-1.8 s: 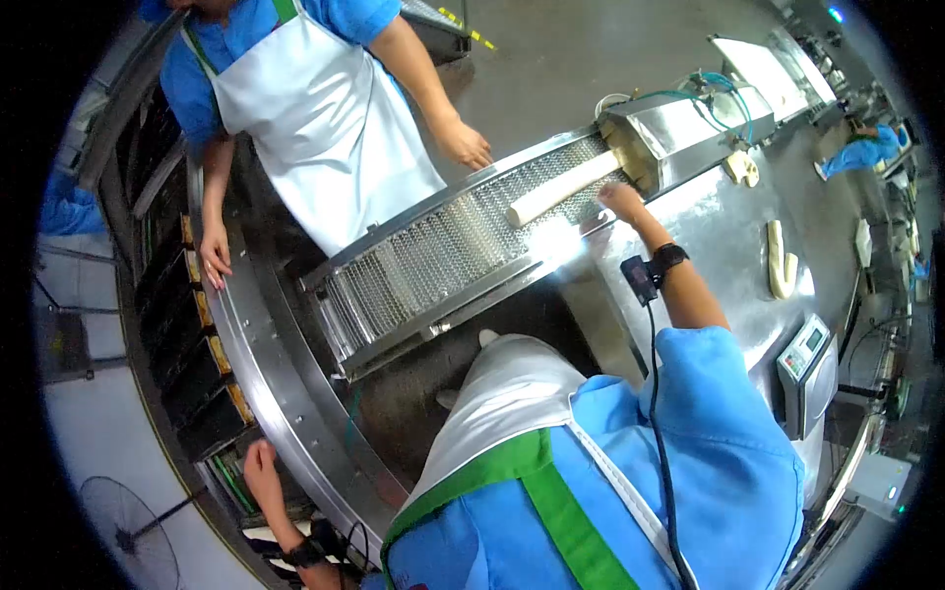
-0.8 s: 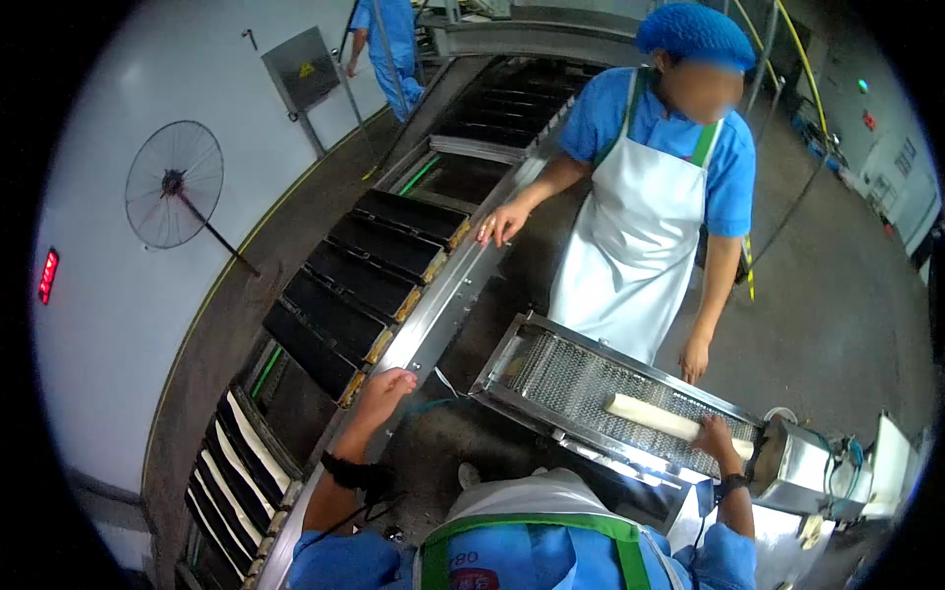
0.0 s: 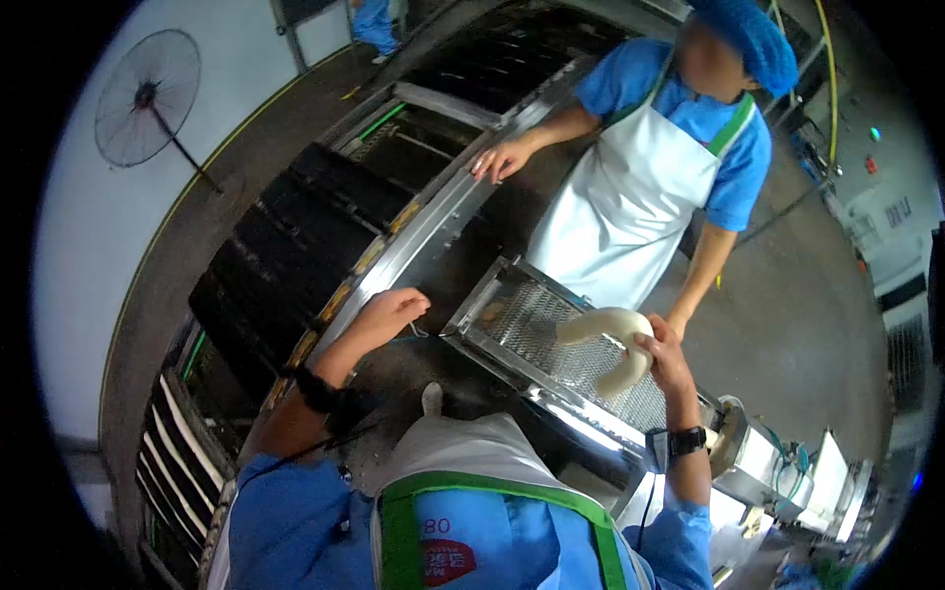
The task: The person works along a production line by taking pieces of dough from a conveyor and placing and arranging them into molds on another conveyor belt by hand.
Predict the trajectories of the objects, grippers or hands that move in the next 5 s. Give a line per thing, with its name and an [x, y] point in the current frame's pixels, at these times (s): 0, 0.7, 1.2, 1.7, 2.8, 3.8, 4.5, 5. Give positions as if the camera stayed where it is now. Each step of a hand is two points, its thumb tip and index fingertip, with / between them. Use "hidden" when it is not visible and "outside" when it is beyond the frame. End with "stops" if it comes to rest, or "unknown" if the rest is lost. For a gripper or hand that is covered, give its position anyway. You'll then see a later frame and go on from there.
long pale dough log: [626, 324] [595, 255] [434, 110] [382, 169] [376, 158] [345, 216] [329, 232] [362, 197]
long pale dough log: hidden hidden hidden hidden [733, 410] [662, 270] [353, 185] [418, 158]
left hand: [424, 305]/[425, 305] [380, 329]/[384, 308] [330, 382]/[328, 355] [412, 193]/[403, 184] [427, 178]/[414, 180] [394, 234]/[377, 225] [370, 251]/[353, 239] [405, 214]/[389, 204]
right hand: [638, 336]/[634, 328] [601, 266]/[595, 253] [429, 99]/[434, 99] [543, 249]/[539, 244] [724, 404]/[724, 414] [703, 316]/[690, 297] [399, 212]/[385, 196] [563, 273]/[565, 245]

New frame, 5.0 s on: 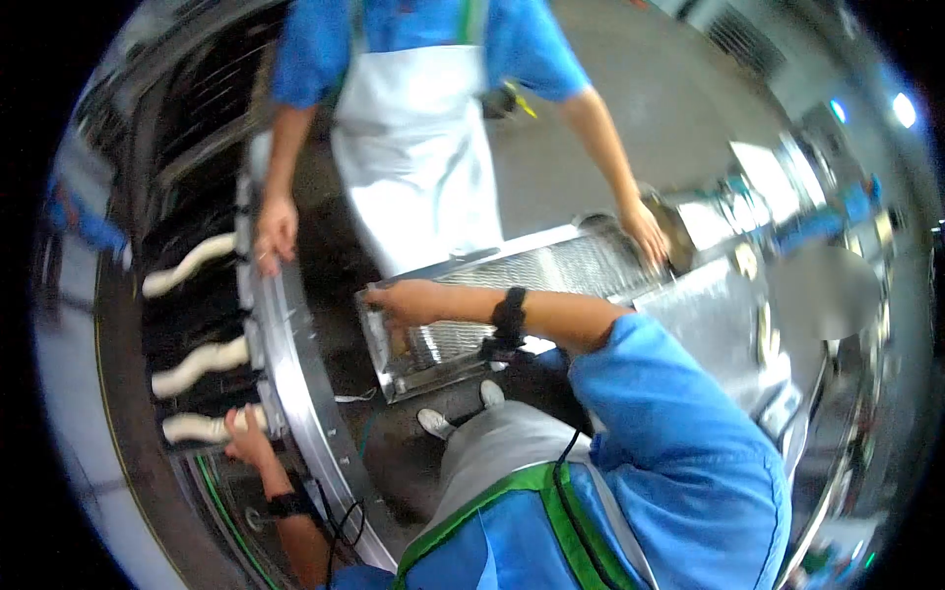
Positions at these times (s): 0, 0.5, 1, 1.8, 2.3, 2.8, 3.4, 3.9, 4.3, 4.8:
long pale dough log: [211, 428] [221, 401] [222, 418] [212, 436] [224, 500] [261, 551] [248, 547] [253, 567] outside outside
long pale dough log: hidden hidden hidden hidden [682, 267] [652, 320] [657, 302] [235, 368] [237, 569] outside
left hand: [246, 406]/[230, 410] [238, 378]/[216, 386] [238, 391]/[215, 405] [237, 419]/[212, 430] [254, 470]/[229, 480] [282, 517]/[261, 525] [280, 516]/[257, 521] [296, 526]/[270, 532] [304, 586]/[280, 585] [246, 551]/[232, 541]
right hand: [392, 326]/[369, 299] [645, 283]/[648, 273] [656, 282]/[658, 278] [655, 274]/[660, 271] [663, 273]/[671, 271] [657, 309]/[653, 315] [648, 306]/[640, 301] [263, 422]/[247, 391] [270, 479]/[265, 472] [333, 558]/[327, 556]

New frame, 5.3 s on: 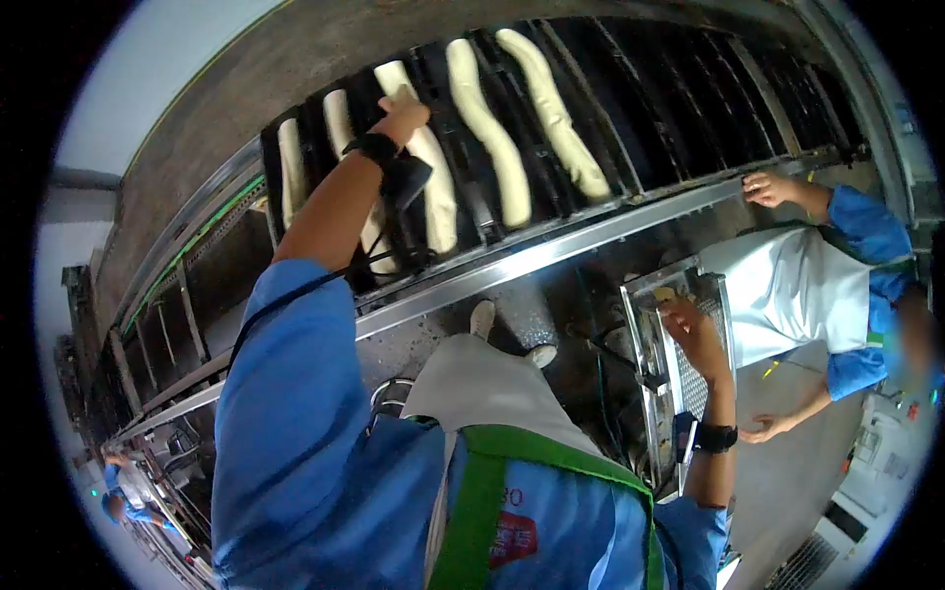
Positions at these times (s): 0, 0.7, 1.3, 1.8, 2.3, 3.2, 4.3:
long pale dough log: [427, 153] [332, 124] [332, 124] hidden hidden hidden hidden
long pale dough log: [554, 115] [464, 142] [405, 96] [341, 137] [288, 180] hidden hidden
long pale dough log: hidden hidden hidden hidden [706, 491] [714, 474] [576, 84]
left hand: [414, 107]/[405, 93] [434, 76]/[439, 66] [393, 174]/[404, 168] [653, 168]/[647, 132] [655, 96]/[619, 77] [649, 121]/[686, 108] [583, 124]/[541, 102]
right hand: [667, 323]/[665, 312] [678, 383]/[676, 377] [668, 297]/[668, 290] [709, 414]/[708, 412] [683, 477]/[680, 476] [720, 464]/[711, 472] [608, 121]/[601, 100]

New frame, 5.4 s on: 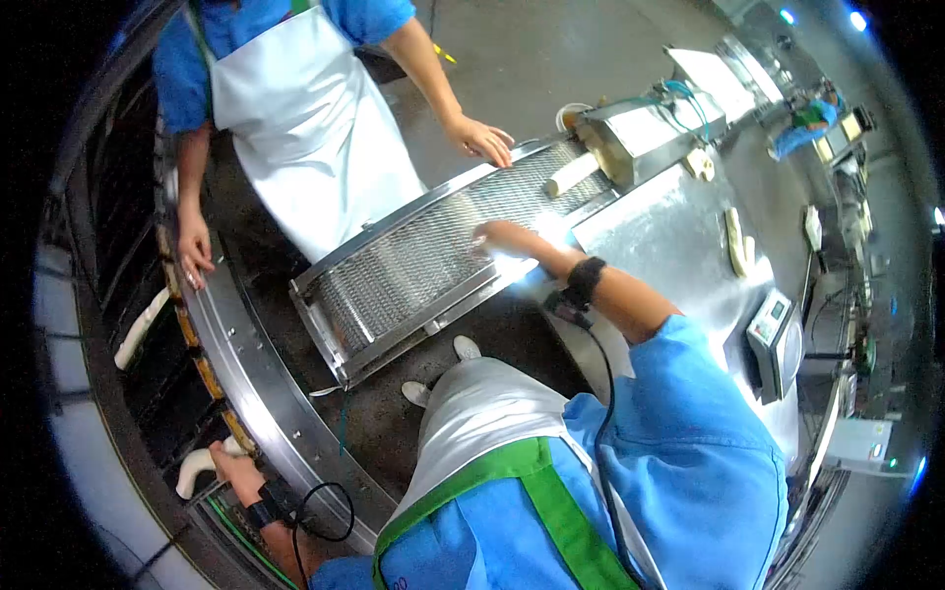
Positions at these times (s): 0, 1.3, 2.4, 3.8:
long pale dough log: [202, 460] [203, 473] [222, 515] outside
long pale dough log: hidden hidden [570, 195] [225, 580]
left hand: [233, 452]/[220, 445] [230, 461]/[215, 458] [242, 496]/[239, 505] outside
right hand: [471, 252]/[470, 237] [598, 194]/[597, 195] [581, 204]/[583, 182] outside

